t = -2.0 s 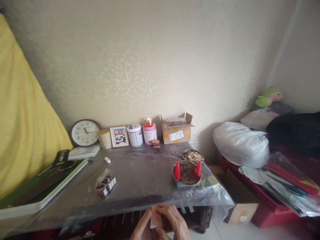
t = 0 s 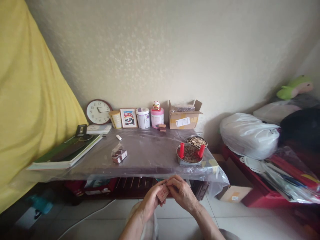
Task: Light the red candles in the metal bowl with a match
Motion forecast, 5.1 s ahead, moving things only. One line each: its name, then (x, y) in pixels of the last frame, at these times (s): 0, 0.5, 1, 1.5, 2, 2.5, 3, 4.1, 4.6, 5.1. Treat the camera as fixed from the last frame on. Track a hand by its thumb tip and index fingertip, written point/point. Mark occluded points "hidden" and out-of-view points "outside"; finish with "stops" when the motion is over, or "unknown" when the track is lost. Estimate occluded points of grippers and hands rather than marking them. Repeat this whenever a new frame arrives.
small brown matchbox: (163, 193) (163, 195) (163, 196) (164, 197) (165, 196) (165, 193) (165, 192) (162, 186) (172, 168) (168, 170)
wooden matchstick: hidden hidden hidden hidden hidden hidden (170, 182) hidden (183, 161) (177, 166)
left hand: (164, 185)/(168, 182) (164, 186)/(169, 184) (164, 187)/(170, 185) (167, 192)/(172, 187) (166, 193)/(171, 185) (165, 192)/(170, 184) (164, 192)/(170, 184) (160, 182)/(162, 178) (170, 171)/(171, 163) (167, 173)/(168, 168)
right hand: (170, 186)/(166, 187) (170, 187)/(166, 189) (170, 189)/(169, 193) (171, 191)/(169, 194) (170, 189)/(170, 195) (171, 186)/(170, 188) (173, 182)/(174, 184) (163, 190)/(163, 181) (189, 168)/(188, 162) (184, 174)/(183, 168)

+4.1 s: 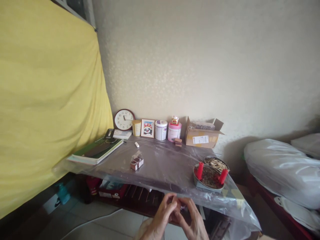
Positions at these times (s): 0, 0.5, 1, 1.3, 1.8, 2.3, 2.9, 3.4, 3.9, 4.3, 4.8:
small brown matchbox: (176, 206) (190, 189) (185, 190) (187, 192) (187, 193) (186, 193) (186, 192) (183, 188) (172, 177) (171, 178) (173, 177)
wooden matchstick: hidden (200, 183) (194, 188) (192, 190) (192, 190) (193, 190) (198, 188) (207, 185) (214, 183) (210, 178) (211, 166)
left hand: (175, 201)/(177, 197) (188, 191)/(189, 182) (184, 193)/(185, 187) (187, 195)/(187, 189) (186, 194)/(186, 190) (185, 191)/(186, 189) (183, 190)/(185, 189) (181, 188)/(183, 188) (171, 177)/(172, 177) stops
right hand: (177, 211)/(177, 201) (208, 193)/(207, 186) (202, 199)/(201, 191) (198, 200)/(197, 193) (197, 197)/(194, 192) (199, 197)/(195, 193) (204, 193)/(200, 191) (209, 190)/(207, 189) (219, 188)/(218, 187) (216, 182)/(216, 181) (216, 170)/(216, 170)

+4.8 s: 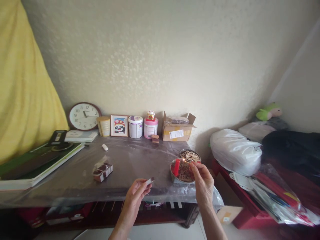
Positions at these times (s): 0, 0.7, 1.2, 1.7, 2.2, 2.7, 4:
small brown matchbox: (150, 181) (150, 182) (150, 182) (150, 182) (150, 183) (150, 182) (157, 184)
wooden matchstick: (187, 161) (183, 160) (183, 160) (182, 160) (182, 159) (183, 160) (199, 160)
left hand: (145, 183)/(148, 182) (145, 182)/(147, 182) (145, 183)/(148, 183) (145, 184)/(148, 183) (145, 183)/(148, 183) (145, 183)/(148, 183) (154, 184)/(155, 185)
right hand: (192, 165)/(192, 165) (187, 163)/(187, 163) (186, 163)/(186, 163) (185, 162)/(185, 163) (185, 163)/(185, 163) (186, 163)/(186, 163) (201, 162)/(200, 162)

